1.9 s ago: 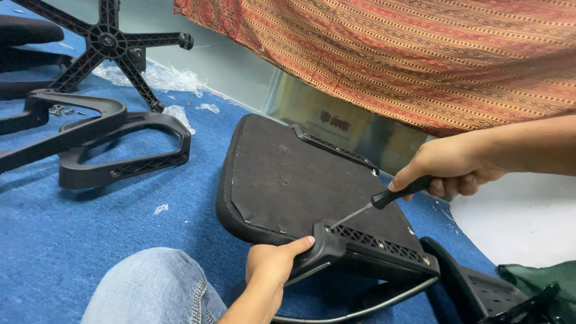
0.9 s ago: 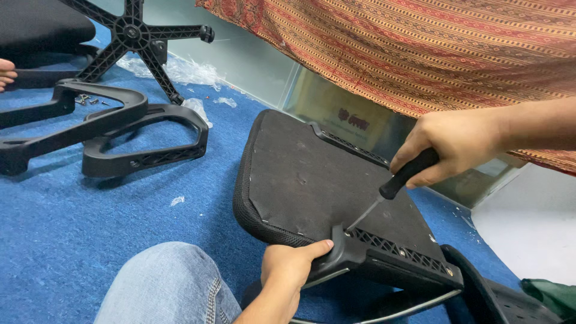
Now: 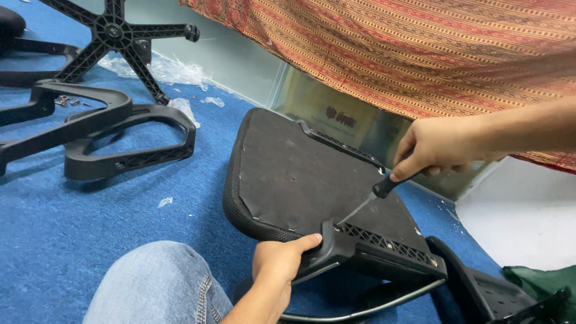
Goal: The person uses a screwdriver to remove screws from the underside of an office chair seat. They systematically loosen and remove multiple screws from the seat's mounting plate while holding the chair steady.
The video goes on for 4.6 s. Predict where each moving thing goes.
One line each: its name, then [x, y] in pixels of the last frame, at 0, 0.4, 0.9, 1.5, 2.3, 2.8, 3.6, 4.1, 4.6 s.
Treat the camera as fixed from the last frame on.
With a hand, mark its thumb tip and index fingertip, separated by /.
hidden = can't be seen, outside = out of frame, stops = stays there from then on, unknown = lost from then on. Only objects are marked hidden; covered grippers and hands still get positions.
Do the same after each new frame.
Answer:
right hand: [397, 179]/[406, 178] [403, 188]/[377, 177] [395, 177]/[393, 170] [395, 185]/[374, 173] [391, 176]/[406, 183] [410, 197]/[387, 184] [400, 185]/[384, 166] [391, 188]/[369, 179] [385, 170]/[415, 190]

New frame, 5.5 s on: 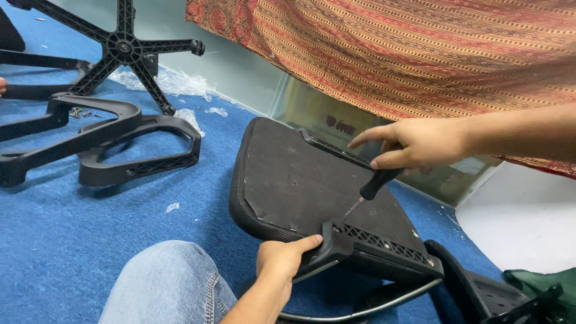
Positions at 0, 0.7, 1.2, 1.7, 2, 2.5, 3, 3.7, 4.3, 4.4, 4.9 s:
black-handled screwdriver: [371, 189] [377, 188] [377, 193] [381, 190] [382, 193] [385, 193] [376, 192] [390, 195] [382, 192] [381, 194] [386, 190]
right hand: [380, 166]/[364, 147] [392, 184]/[386, 170] [396, 178]/[388, 160] [397, 175]/[402, 179] [411, 197]/[386, 187] [412, 173]/[411, 169] [398, 192]/[383, 182] [395, 173]/[438, 190] [399, 182]/[388, 178] [405, 169]/[386, 167] [397, 174]/[416, 181]

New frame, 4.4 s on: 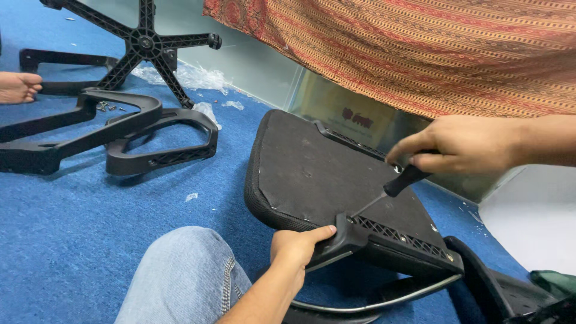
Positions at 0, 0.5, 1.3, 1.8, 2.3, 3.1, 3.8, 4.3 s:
right hand: [418, 161]/[399, 159] [411, 165]/[431, 173] [417, 156]/[452, 173] [413, 157]/[442, 181] [413, 171]/[406, 160] [411, 174]/[416, 170] [405, 176]/[414, 162] [400, 159]/[385, 155]

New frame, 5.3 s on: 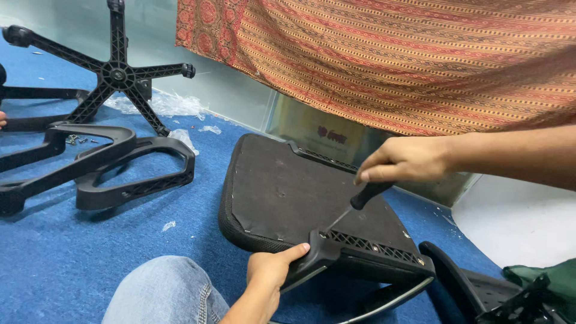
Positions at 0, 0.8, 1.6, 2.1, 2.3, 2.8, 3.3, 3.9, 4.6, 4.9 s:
black-handled screwdriver: [361, 199] [359, 193] [359, 189] [351, 193] [358, 193] [356, 188] [353, 190] [356, 190] [364, 191] [363, 190]
right hand: [358, 181]/[351, 181] [378, 194]/[358, 180] [364, 173]/[380, 172] [349, 190]/[331, 157] [354, 166]/[372, 165] [369, 184]/[357, 176] [352, 164]/[354, 162] [374, 182]/[364, 172] [367, 161]/[396, 182] [380, 184]/[379, 170]

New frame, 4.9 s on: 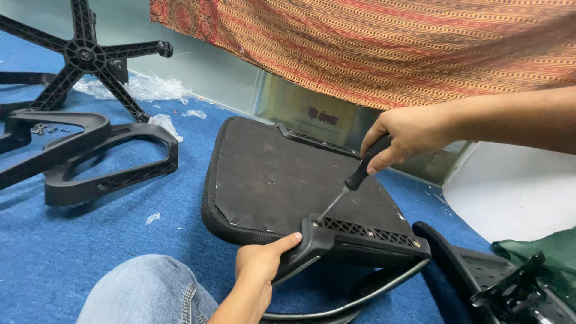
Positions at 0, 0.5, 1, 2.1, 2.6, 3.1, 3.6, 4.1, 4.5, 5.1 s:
black-handled screwdriver: [355, 181] [344, 180] [350, 178] [350, 186] [358, 184] [349, 183] [357, 185] [363, 186] [361, 185] [341, 182]
right hand: [372, 174]/[371, 159] [342, 139]/[337, 138] [363, 167]/[367, 157] [380, 185]/[354, 182] [352, 158]/[382, 166] [376, 183]/[348, 179] [363, 167]/[376, 176] [368, 165]/[392, 174] [367, 169]/[390, 177] [336, 167]/[339, 163]

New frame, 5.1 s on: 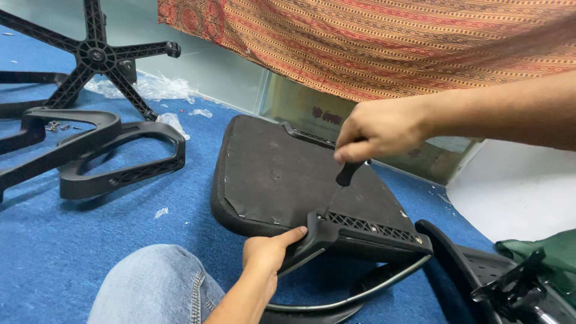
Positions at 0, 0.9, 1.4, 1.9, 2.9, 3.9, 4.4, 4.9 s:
black-handled screwdriver: [345, 176] [348, 180] [354, 177] [355, 174] [359, 180] [350, 177] [342, 172] [351, 173]
right hand: [340, 161]/[343, 157] [376, 188]/[336, 168] [352, 157]/[382, 165] [387, 170]/[356, 167] [362, 161]/[379, 170] [360, 155]/[349, 140] [357, 169]/[344, 159] [365, 150]/[352, 128]

